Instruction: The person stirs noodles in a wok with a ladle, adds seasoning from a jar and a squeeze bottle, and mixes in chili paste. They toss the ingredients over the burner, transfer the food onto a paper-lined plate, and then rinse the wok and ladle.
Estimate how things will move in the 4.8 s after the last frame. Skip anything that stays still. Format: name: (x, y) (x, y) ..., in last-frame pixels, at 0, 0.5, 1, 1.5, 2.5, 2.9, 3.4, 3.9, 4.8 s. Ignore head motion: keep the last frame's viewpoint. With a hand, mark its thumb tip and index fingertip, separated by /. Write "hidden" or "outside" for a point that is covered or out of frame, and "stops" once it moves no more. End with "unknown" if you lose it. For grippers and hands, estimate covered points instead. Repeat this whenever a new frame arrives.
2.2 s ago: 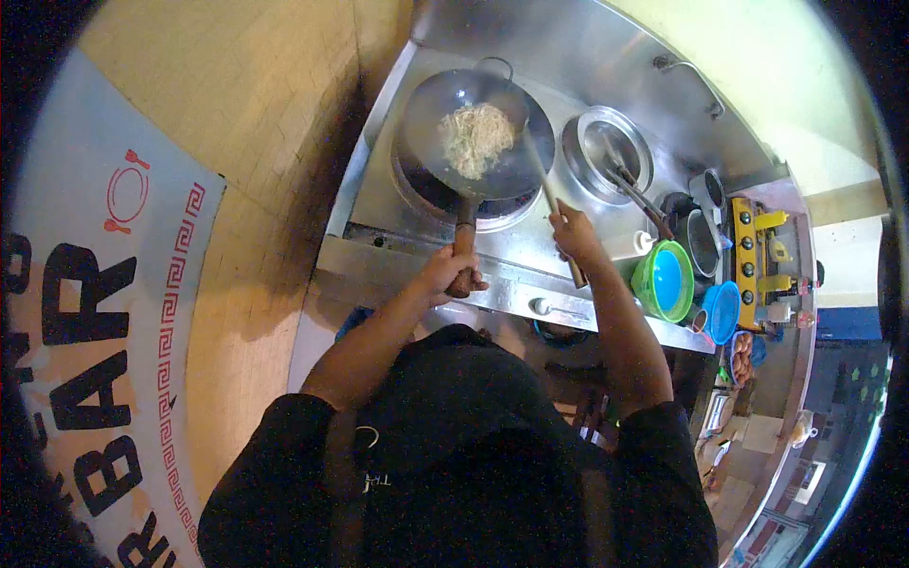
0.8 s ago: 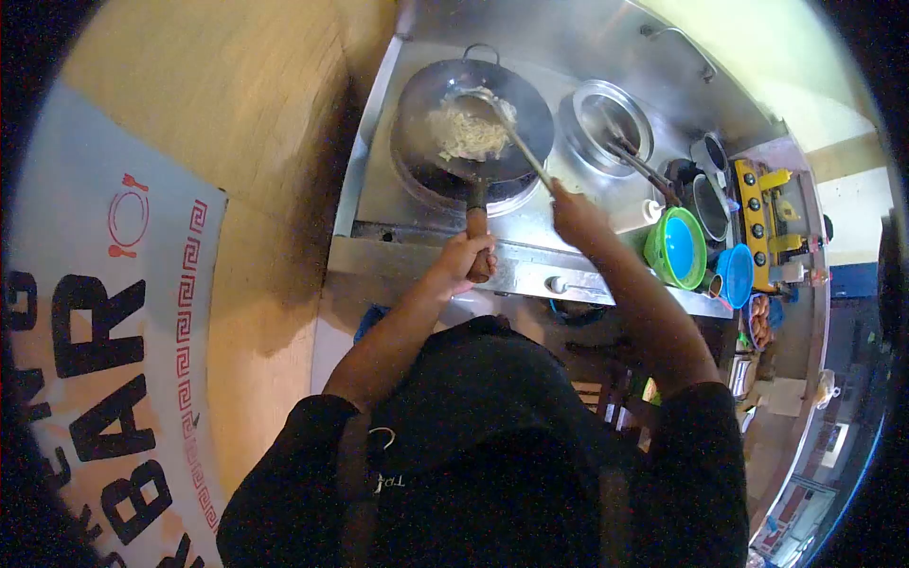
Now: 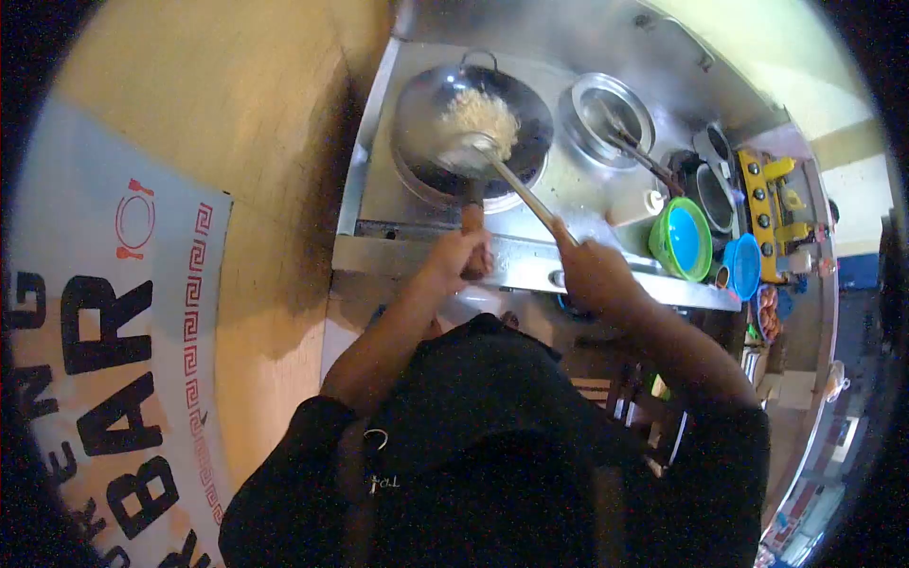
long metal ladle: (525, 196) (544, 177) (520, 186) (552, 179) (513, 154) (548, 161) (540, 183) (545, 148) (564, 157)
left hand: (494, 237)/(492, 242) (500, 228)/(498, 235) (481, 224)/(478, 233) (520, 288)/(513, 293) (480, 231)/(478, 227) (510, 239)/(506, 242) (507, 240)/(504, 248) (485, 228)/(481, 232) (494, 227)/(491, 231)
right hand: (567, 258)/(564, 217) (602, 236)/(588, 205) (575, 252)/(561, 210) (628, 233)/(600, 195) (554, 206)/(547, 176) (595, 217)/(583, 181) (594, 245)/(579, 206) (577, 205)/(577, 174) (613, 207)/(602, 175)

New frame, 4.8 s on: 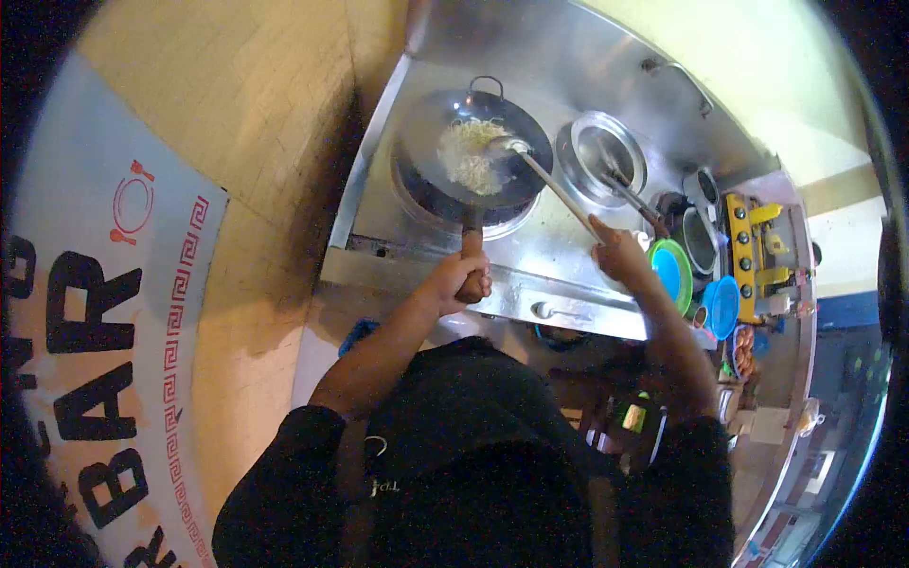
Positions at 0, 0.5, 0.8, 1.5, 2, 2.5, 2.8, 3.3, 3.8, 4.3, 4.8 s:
long metal ladle: (560, 195) (519, 194) (521, 184) (546, 195) (505, 205) (511, 209) stops
blue plastic bowl: (668, 274) (668, 274) (668, 274) (668, 274) (668, 274) (668, 274) (666, 283) (650, 267) (655, 256) (754, 313) (742, 406)
clear seasoning jar: hidden hidden hidden hidden hidden (718, 447) (718, 447) (718, 447) (718, 447) (719, 447) (699, 472)
round white jar lid: hidden hidden hidden hidden hidden (727, 451) (727, 451) (727, 451) (727, 451) (725, 451) (703, 483)
left hand: (487, 257)/(484, 260) (473, 250)/(473, 259) (454, 260)/(466, 262) (447, 308)/(458, 316) (447, 364)/(438, 372) (581, 370)/(568, 376) (673, 280)/(674, 268) (654, 266)/(663, 240) (665, 231)/(672, 222) (762, 299)/(766, 281) (740, 403)/(737, 398)
right hand: (601, 246)/(595, 215) (528, 219)/(525, 207) (552, 226)/(551, 200) (589, 243)/(576, 207) (538, 256)/(540, 222) (680, 350)/(683, 333) (704, 418)/(709, 413) (681, 440)/(683, 438) (727, 445)/(731, 452) (723, 447)/(731, 448) (705, 474)/(710, 478)

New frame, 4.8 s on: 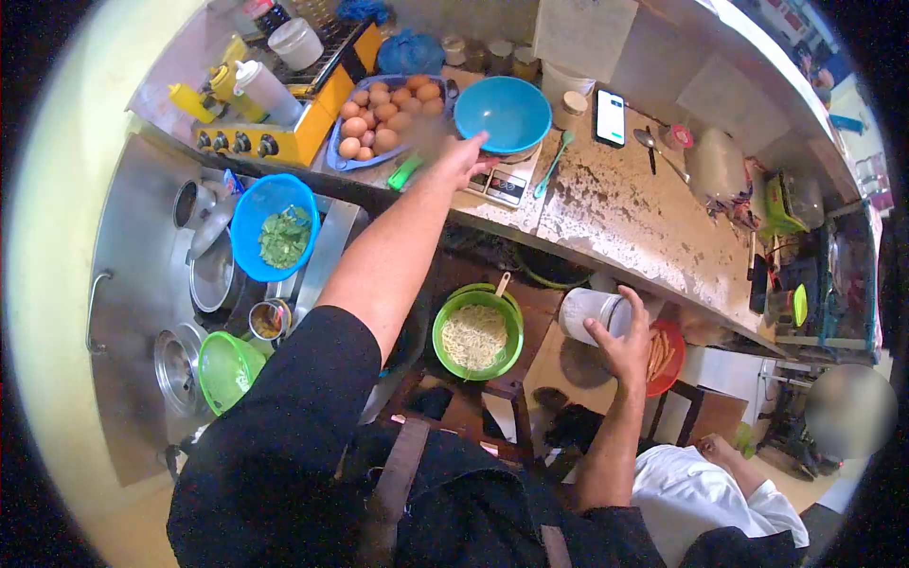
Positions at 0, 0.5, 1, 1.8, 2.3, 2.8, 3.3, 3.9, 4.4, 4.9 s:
clear seasoning jar: (588, 315) (353, 363) (308, 470) (273, 500) (230, 520) (211, 538) (209, 534) (224, 542) (213, 537) (212, 533)
round white jar lid: (618, 319) (364, 361) (335, 412) hidden hidden hidden hidden hidden hidden hidden
teal plastic spoon: (552, 165) hidden hidden hidden (216, 430) (208, 549) (204, 540) (194, 551) (210, 540) (189, 525)
left hand: (485, 132)/(479, 130) (305, 345)/(333, 311) (271, 447)/(301, 441) (237, 504)/(248, 476) (220, 539)/(216, 514) (200, 550)/(195, 532) (200, 545)/(195, 530) (222, 557)/(215, 544) (205, 547)/(200, 534) (207, 546)/(202, 533)
right hand: (590, 321)/(623, 287) (347, 386)/(325, 325) (338, 431)/(299, 389) (544, 173)/(550, 162) (249, 448)/(239, 437) (206, 543)/(207, 541) (203, 535)/(205, 533) (189, 542)/(188, 544) (208, 535)/(211, 533) (189, 522)/(191, 521)

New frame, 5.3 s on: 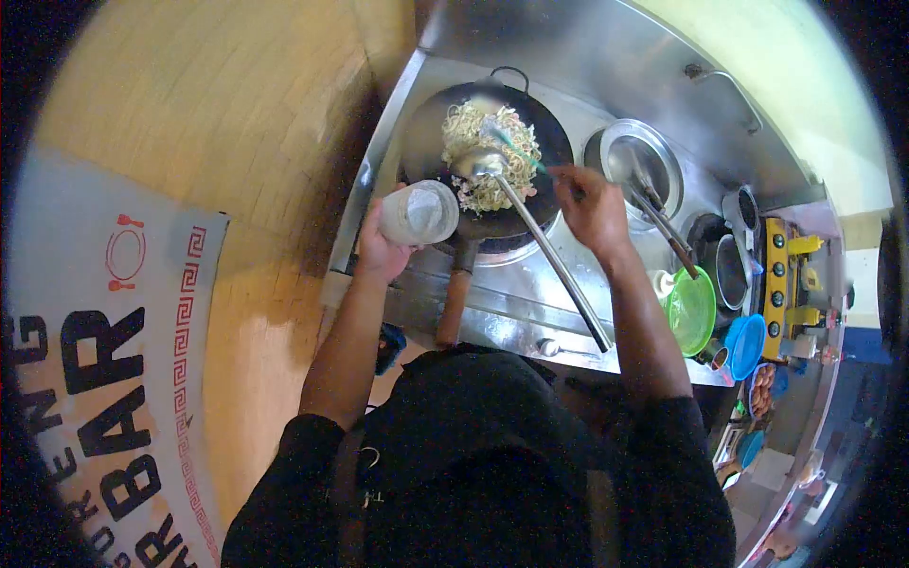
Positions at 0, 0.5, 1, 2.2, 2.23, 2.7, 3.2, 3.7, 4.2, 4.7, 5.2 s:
clear seasoning jar: (419, 214) (440, 218) (537, 270) (379, 247) (376, 251) (647, 349) (702, 433) (713, 465) hidden hidden hidden
teal plastic spoon: (518, 151) (529, 219) (579, 295) (563, 156) (584, 178) (731, 420) (709, 476) (724, 476) (724, 476) hidden hidden
translucent squeeze bottle of dark sauce: (799, 349) (799, 349) (799, 349) (799, 349) (799, 349) (799, 349) (799, 349) (799, 349) (801, 348) (776, 399) (610, 210)
left hand: (372, 197)/(403, 183) (397, 196)/(428, 184) (516, 237)/(547, 236) (335, 242)/(367, 224) (339, 247)/(367, 229) (663, 335)/(660, 320) (719, 414)/(708, 421) (717, 454)/(707, 466) (793, 365)/(798, 338) (770, 416)/(781, 388) (578, 283)/(562, 287)
right hand: (564, 183)/(558, 170) (570, 246)/(566, 235) (616, 334)/(616, 319) (581, 188)/(581, 184) (580, 201)/(579, 198) (720, 435)/(726, 433) (715, 487)/(713, 490) (718, 470)/(730, 465) (714, 498)/(720, 503) (749, 430)/(764, 419) (622, 246)/(638, 219)

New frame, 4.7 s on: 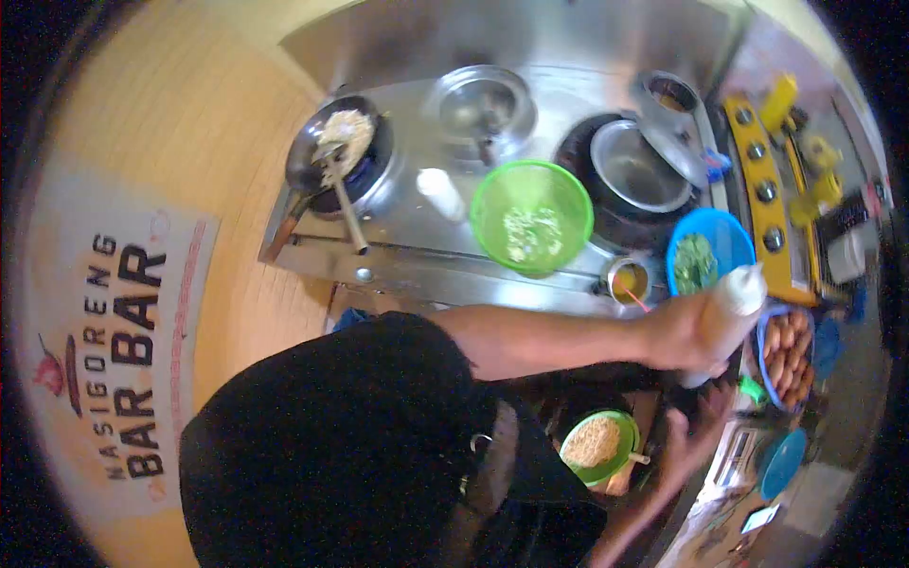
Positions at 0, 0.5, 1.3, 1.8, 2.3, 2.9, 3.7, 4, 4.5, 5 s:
long metal ladle: (344, 199) (344, 199) (271, 220) (266, 222) (273, 206) (287, 213) stops
translucent squeeze bottle of dark sauce: (724, 324) (326, 141) (304, 126) (328, 125) (327, 130) (326, 124) (332, 133) (334, 136) (645, 156) (836, 247)
left hand: (720, 368)/(737, 296) (352, 206)/(370, 220) (252, 236)/(263, 231) (250, 238)/(258, 233) (259, 220)/(267, 215) (272, 233)/(279, 230) (250, 309)/(256, 317) (262, 340)/(266, 350) (310, 153)/(313, 142) (447, 194)/(436, 155)
right hand: (679, 405)/(731, 385) (345, 159)/(361, 135) (317, 121)/(324, 110) (343, 127)/(349, 112) (344, 135)/(348, 119) (342, 127)/(349, 113) (344, 146)/(363, 132) (339, 154)/(362, 150) (592, 197)/(608, 157) (803, 245)/(814, 247)

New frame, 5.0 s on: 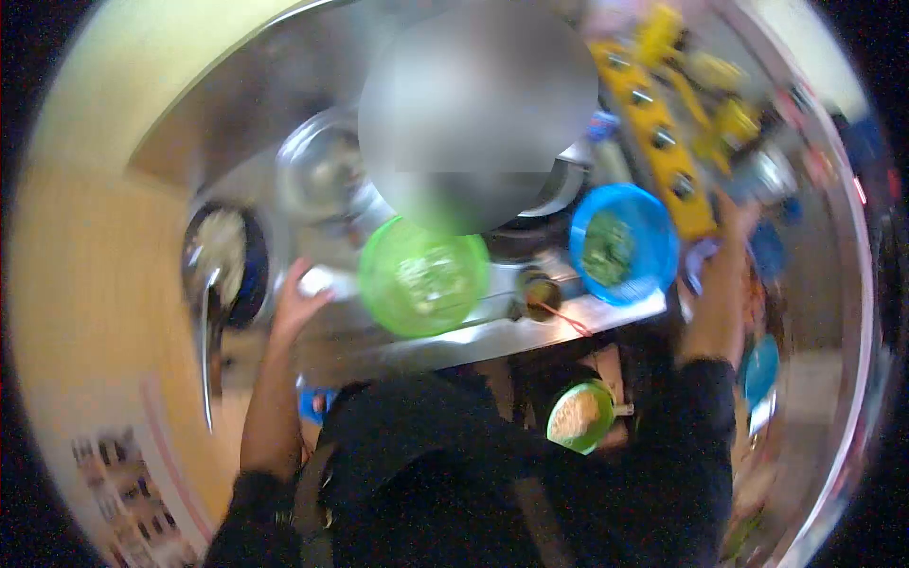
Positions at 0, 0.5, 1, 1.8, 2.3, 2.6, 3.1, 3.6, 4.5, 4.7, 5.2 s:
black wok with wooden handle: (216, 263) (216, 263) (216, 263) (216, 263) (216, 263) (216, 263) (216, 263) (181, 323) (212, 268) (203, 276) (199, 284)
long metal ladle: (206, 348) (206, 348) (205, 340) (208, 342) (200, 338) (208, 316) (214, 298) (212, 374) (217, 282) (219, 337) (222, 332)
translucent squeeze bottle of dark sauce: (756, 177) (733, 193) stops
white squeeze bottle: (327, 283) (280, 299) (222, 264) (244, 292) (359, 304) (333, 300) stops
left hand: (334, 291)/(306, 254) (281, 295)/(250, 259) (195, 372)/(188, 358) (200, 377)/(203, 375) (189, 370)/(195, 370) (199, 350)/(203, 348) (201, 335)/(201, 329) (178, 412)/(179, 421) (214, 364)/(222, 363) (211, 375)/(215, 381) (204, 377)/(205, 382)
right hand: (717, 187)/(730, 181) (357, 312)/(361, 255) (226, 274)/(229, 252) (247, 312)/(255, 282) (346, 317)/(365, 294) (215, 389)/(211, 350) (217, 352)/(213, 325) (212, 444)/(204, 409) (229, 344)/(214, 315) (227, 397)/(210, 366) (224, 395)/(211, 364)

